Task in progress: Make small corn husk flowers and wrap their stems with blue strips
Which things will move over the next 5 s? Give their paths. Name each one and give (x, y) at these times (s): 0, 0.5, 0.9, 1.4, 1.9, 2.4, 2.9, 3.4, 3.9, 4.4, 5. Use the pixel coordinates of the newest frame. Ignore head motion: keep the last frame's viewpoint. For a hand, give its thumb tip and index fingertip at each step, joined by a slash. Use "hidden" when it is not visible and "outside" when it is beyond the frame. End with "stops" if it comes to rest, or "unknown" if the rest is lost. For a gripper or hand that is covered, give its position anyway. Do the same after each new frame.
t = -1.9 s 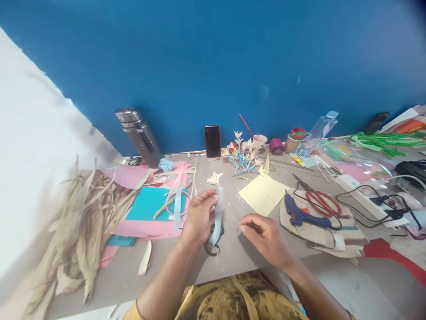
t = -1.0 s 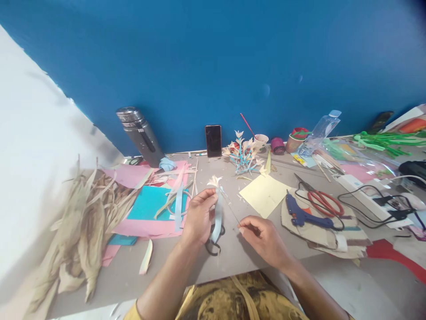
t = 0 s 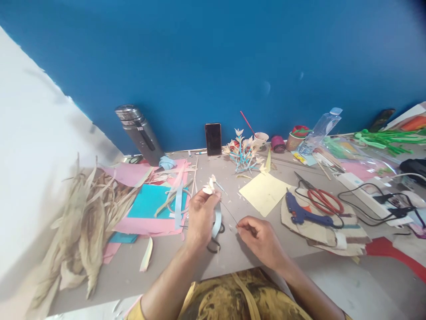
corn husk flower with wire stem and blue strip: (213, 196) (216, 196) (222, 200) (230, 199) (226, 201) (226, 201) (232, 204) (237, 201) (245, 200) (249, 198) (251, 200)
blue hot glue gun: (302, 212) (302, 212) (302, 212) (302, 212) (302, 212) (302, 212) (302, 212) (300, 210) (310, 199) (290, 216) (289, 217)
left hand: (220, 194)/(220, 197) (223, 199)/(214, 199) (230, 204)/(223, 203) (231, 202)/(230, 201) (232, 205)/(225, 209) (235, 202)/(226, 206) (239, 207)/(231, 209) (244, 206)/(236, 203) (251, 203)/(244, 202) (256, 200)/(252, 201) (257, 202)/(252, 204)
right hand: (239, 229)/(239, 234) (241, 230)/(242, 236) (242, 218)/(239, 218) (239, 206)/(239, 213) (237, 207)/(233, 212) (238, 204)/(233, 212) (239, 210)/(239, 210) (316, 221)/(305, 209) (319, 212)/(313, 200) (293, 228)/(285, 217) (293, 227)/(288, 223)

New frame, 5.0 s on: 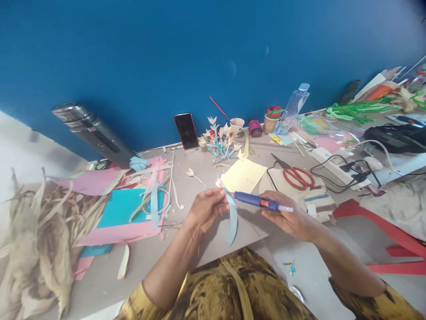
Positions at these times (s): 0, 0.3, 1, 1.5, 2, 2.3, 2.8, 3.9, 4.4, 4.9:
corn husk flower with wire stem and blue strip: (223, 190) (220, 189) (224, 191) (222, 195) (220, 196) (218, 199) (219, 201) (213, 201) (213, 200) (218, 200)
blue hot glue gun: (258, 201) (258, 201) (270, 193) stops
left hand: (229, 191)/(226, 194) (225, 190)/(222, 193) (228, 194)/(225, 197) (227, 199)/(224, 198) (225, 200)/(220, 199) (223, 202)/(217, 202) (224, 206)/(218, 205) (220, 203)/(215, 206) (220, 203)/(213, 204) (222, 208)/(216, 207)
right hand: (263, 210)/(259, 206) (264, 209)/(260, 203) (243, 203)/(237, 208) (230, 204)/(229, 209) (234, 204)/(232, 208) (230, 206)/(228, 210) (229, 208)/(230, 213) (225, 209)/(222, 214) (226, 209)/(225, 213) (227, 204)/(225, 207)

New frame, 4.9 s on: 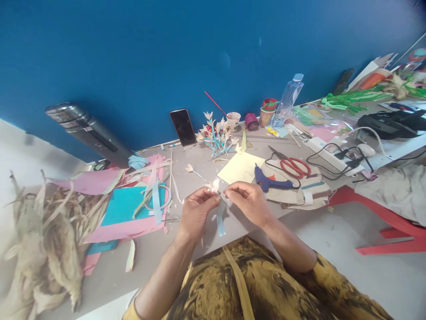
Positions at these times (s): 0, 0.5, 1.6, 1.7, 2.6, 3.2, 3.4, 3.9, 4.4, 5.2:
corn husk flower with wire stem and blue strip: (218, 192) (221, 195) (226, 194) (225, 194) (231, 196) (231, 196) (232, 197) (232, 196) (228, 196) (232, 192)
left hand: (222, 199)/(217, 199) (226, 200)/(215, 192) (225, 200)/(221, 205) (226, 200)/(220, 205) (230, 200)/(224, 208) (231, 202)/(225, 209) (232, 207)/(228, 212) (231, 208)/(228, 214) (231, 210)/(227, 214) (232, 214)/(223, 217)
right hand: (227, 195)/(225, 198) (222, 199)/(222, 201) (228, 196)/(230, 197) (229, 198)/(226, 197) (228, 196)/(236, 201) (230, 197)/(230, 203) (228, 198)/(237, 203) (227, 202)/(233, 208) (225, 205)/(229, 210) (223, 201)/(235, 204)

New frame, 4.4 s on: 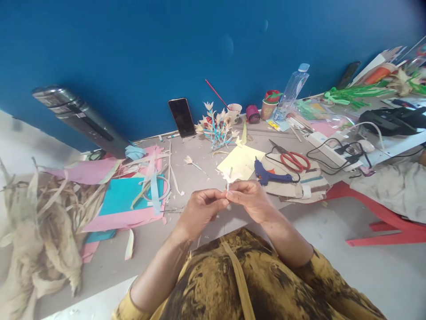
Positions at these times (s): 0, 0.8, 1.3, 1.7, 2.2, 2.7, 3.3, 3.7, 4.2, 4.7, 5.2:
corn husk flower with wire stem and blue strip: (228, 188) (233, 183) (230, 181) (231, 181) (229, 184) (238, 196) (220, 186) (227, 186) (227, 185) (226, 184) (222, 185)
left hand: (231, 201)/(226, 205) (231, 205)/(223, 208) (229, 204)/(222, 206) (226, 202)/(220, 209) (225, 209)/(223, 210) (225, 214)/(224, 219) (220, 205)/(218, 212) (220, 207)/(220, 215) (217, 210)/(214, 218) (213, 210)/(216, 215) (218, 210)/(217, 213)
right hand: (225, 196)/(229, 202) (223, 192)/(235, 195) (224, 194)/(232, 199) (221, 192)/(234, 198) (220, 196)/(232, 199) (229, 210)/(232, 210) (219, 199)/(214, 198) (218, 203)/(225, 208) (213, 203)/(226, 206) (211, 197)/(228, 205) (210, 204)/(218, 210)

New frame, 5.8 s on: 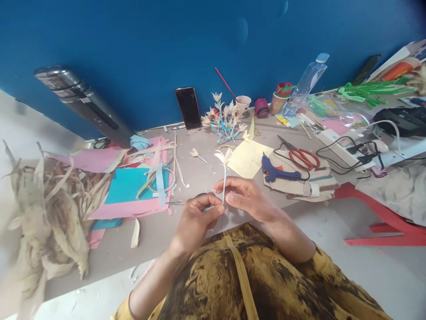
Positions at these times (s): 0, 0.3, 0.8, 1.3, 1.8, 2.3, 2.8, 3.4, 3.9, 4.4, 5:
corn husk flower with wire stem and blue strip: (225, 179) (232, 176) (233, 177) (234, 177) (234, 177) (234, 176) (238, 178) (239, 179) (241, 180) (240, 180) (249, 178)
left hand: (226, 206)/(222, 212) (226, 206)/(225, 208) (225, 206)/(216, 208) (221, 206)/(220, 208) (222, 206)/(222, 204) (219, 202)/(221, 205) (224, 207)/(225, 203) (221, 204)/(220, 204) (216, 199)/(217, 202) (215, 199)/(216, 198) (209, 196)/(208, 192)
right hand: (221, 199)/(221, 200) (219, 198)/(231, 205) (217, 196)/(232, 202) (218, 192)/(234, 202) (214, 198)/(224, 204) (214, 193)/(223, 199) (216, 195)/(227, 203) (219, 195)/(223, 201) (220, 195)/(222, 201) (221, 196)/(220, 198) (225, 188)/(225, 192)

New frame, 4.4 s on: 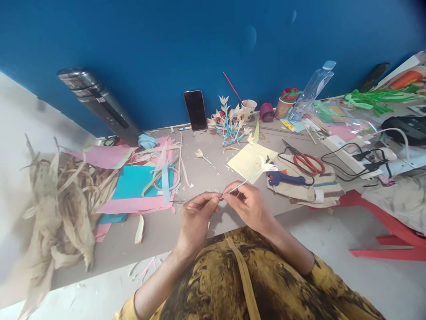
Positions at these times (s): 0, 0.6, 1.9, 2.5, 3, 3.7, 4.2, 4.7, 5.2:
corn husk flower with wire stem and blue strip: (245, 181) (254, 179) (228, 174) (235, 162) (246, 154) (264, 151) stops
blue hot glue gun: (280, 178) (280, 178) (280, 178) (280, 170) (289, 170) (292, 173) stops
left hand: (219, 199)/(221, 199) (214, 196)/(213, 192) (213, 192)/(207, 199) (228, 175)/(219, 182) (240, 164)/(230, 173) (249, 165)/(242, 173) stops
right hand: (225, 196)/(224, 198) (229, 189)/(229, 193) (252, 182)/(250, 183) (286, 176)/(281, 169) (287, 189)/(276, 178) (288, 190)/(278, 191) (289, 190)/(277, 190) unknown

